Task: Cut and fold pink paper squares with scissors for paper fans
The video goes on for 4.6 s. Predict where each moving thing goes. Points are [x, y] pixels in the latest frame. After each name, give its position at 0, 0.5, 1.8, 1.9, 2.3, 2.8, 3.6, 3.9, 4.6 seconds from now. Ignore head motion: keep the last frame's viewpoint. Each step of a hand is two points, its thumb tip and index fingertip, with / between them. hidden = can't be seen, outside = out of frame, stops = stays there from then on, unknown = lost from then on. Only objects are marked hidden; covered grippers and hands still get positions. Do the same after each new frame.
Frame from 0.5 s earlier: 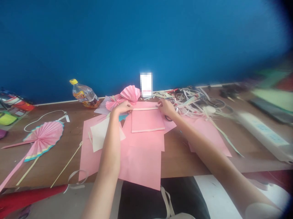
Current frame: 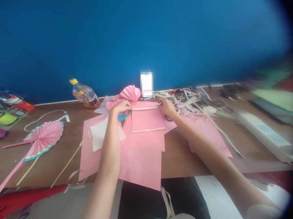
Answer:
white tape strip: [145, 109] [145, 109] [146, 109] [146, 109] [146, 110] [145, 110] [149, 106] [151, 104] [152, 97]
left hand: [133, 110]/[130, 110] [133, 111]/[130, 111] [133, 112]/[130, 112] [133, 112]/[130, 112] [133, 111]/[130, 111] [133, 112]/[129, 111] [148, 108]/[149, 109] [150, 105]/[149, 105] [153, 101]/[151, 103]
right hand: [160, 106]/[158, 103] [160, 107]/[158, 104] [161, 108]/[158, 106] [161, 108]/[158, 106] [161, 107]/[158, 106] [161, 108]/[157, 107] [156, 107]/[152, 106] [156, 102]/[153, 101] [157, 97]/[155, 93]

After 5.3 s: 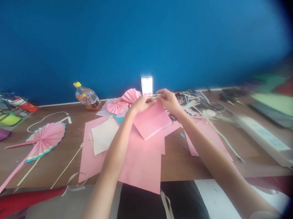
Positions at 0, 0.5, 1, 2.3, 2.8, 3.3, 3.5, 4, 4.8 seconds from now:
small pink paper sheet: [152, 119] [153, 121] [141, 121] [148, 118] [151, 116] [149, 116] [150, 115] [153, 121] [152, 115]
black-handled scissors: [172, 117] [172, 117] [168, 117] [164, 109] [164, 95] [163, 95] [162, 95] [164, 90] [158, 98]
left hand: [156, 103]/[152, 105] [157, 101]/[155, 105] [144, 104]/[145, 104] [149, 99]/[149, 102] [147, 96]/[147, 99] [147, 97]/[146, 102] [148, 94]/[147, 99] [158, 103]/[159, 102] [150, 95]/[152, 98]
right hand: [158, 98]/[156, 94] [158, 100]/[157, 95] [170, 118]/[166, 115] [166, 110]/[163, 107] [163, 101]/[162, 98] [162, 100]/[161, 95] [161, 101]/[159, 96] [163, 95]/[161, 92] [159, 103]/[156, 98]

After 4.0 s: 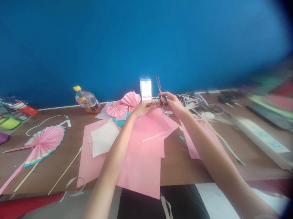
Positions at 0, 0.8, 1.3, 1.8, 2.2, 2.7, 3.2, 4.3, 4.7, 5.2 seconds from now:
small pink paper sheet: [152, 124] [151, 118] [149, 119] [151, 120] [151, 120] [150, 120] [151, 116] stops
black-handled scissors: [161, 95] [156, 102] [156, 100] [157, 99] [155, 101] [156, 100] [157, 100] [158, 102] [158, 102] [160, 99]
left hand: [157, 106]/[158, 105] [149, 98]/[151, 101] [151, 102]/[151, 100] [153, 100]/[154, 101] [154, 104]/[154, 99] [154, 102]/[155, 103] [148, 96]/[149, 98] [148, 98]/[149, 98] stops
right hand: [161, 98]/[159, 96] [158, 106]/[155, 101] [157, 105]/[157, 100] [158, 105]/[158, 98] [157, 107]/[156, 99] [158, 105]/[156, 100] [161, 106]/[157, 101] [161, 107]/[158, 103] [162, 106]/[158, 103] [161, 104]/[159, 98]

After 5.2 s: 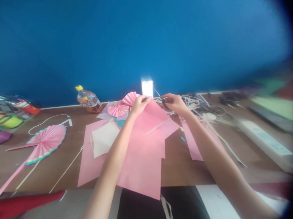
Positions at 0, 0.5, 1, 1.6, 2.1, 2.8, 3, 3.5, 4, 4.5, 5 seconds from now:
small pink paper sheet: [152, 117] [148, 125] [149, 120] [145, 117] [147, 107] [169, 97] [165, 99] [152, 94] [145, 93] [138, 93] [139, 94]
white tape strip: hidden hidden [150, 107] [150, 104] [150, 94] hidden hidden hidden hidden hidden hidden
black-handled scissors: [162, 99] [160, 102] [164, 99] [165, 104] [161, 96] [179, 89] [176, 86] [168, 88] [158, 97] [157, 99] [157, 101]
left hand: [151, 98]/[152, 100] [161, 109]/[159, 104] [144, 112]/[143, 107] [138, 100]/[139, 101] [144, 93]/[142, 94] [175, 113]/[171, 120] [166, 103]/[170, 111] [159, 96]/[159, 98] unknown
right hand: [162, 104]/[160, 99] [160, 108]/[159, 98] [166, 106]/[165, 97] [164, 111]/[163, 103] [160, 100]/[160, 96] [174, 89]/[178, 87] [172, 90]/[174, 87] [166, 94]/[167, 90] [159, 105]/[157, 99] [158, 106]/[156, 100] [158, 106]/[156, 101]

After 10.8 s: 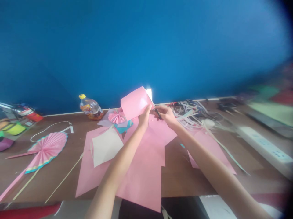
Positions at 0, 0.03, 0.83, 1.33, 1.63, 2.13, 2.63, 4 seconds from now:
small pink paper sheet: [136, 102] [136, 102] [140, 102] [138, 95] [138, 103] [139, 102] [143, 102] hidden
black-handled scissors: [155, 108] [155, 108] [157, 105] [158, 103] [157, 105] [158, 105] stops
left hand: [151, 105]/[151, 108] [151, 105]/[151, 108] [154, 107]/[155, 109] [122, 98]/[131, 94] [110, 97]/[130, 96] [133, 103]/[129, 98] [137, 105]/[132, 98] unknown
right hand: [155, 113]/[153, 109] [155, 113]/[153, 109] [157, 112]/[155, 107] [159, 109]/[157, 106] [159, 111]/[157, 107] [160, 111]/[157, 107] [160, 110]/[159, 108] [159, 110]/[158, 109]

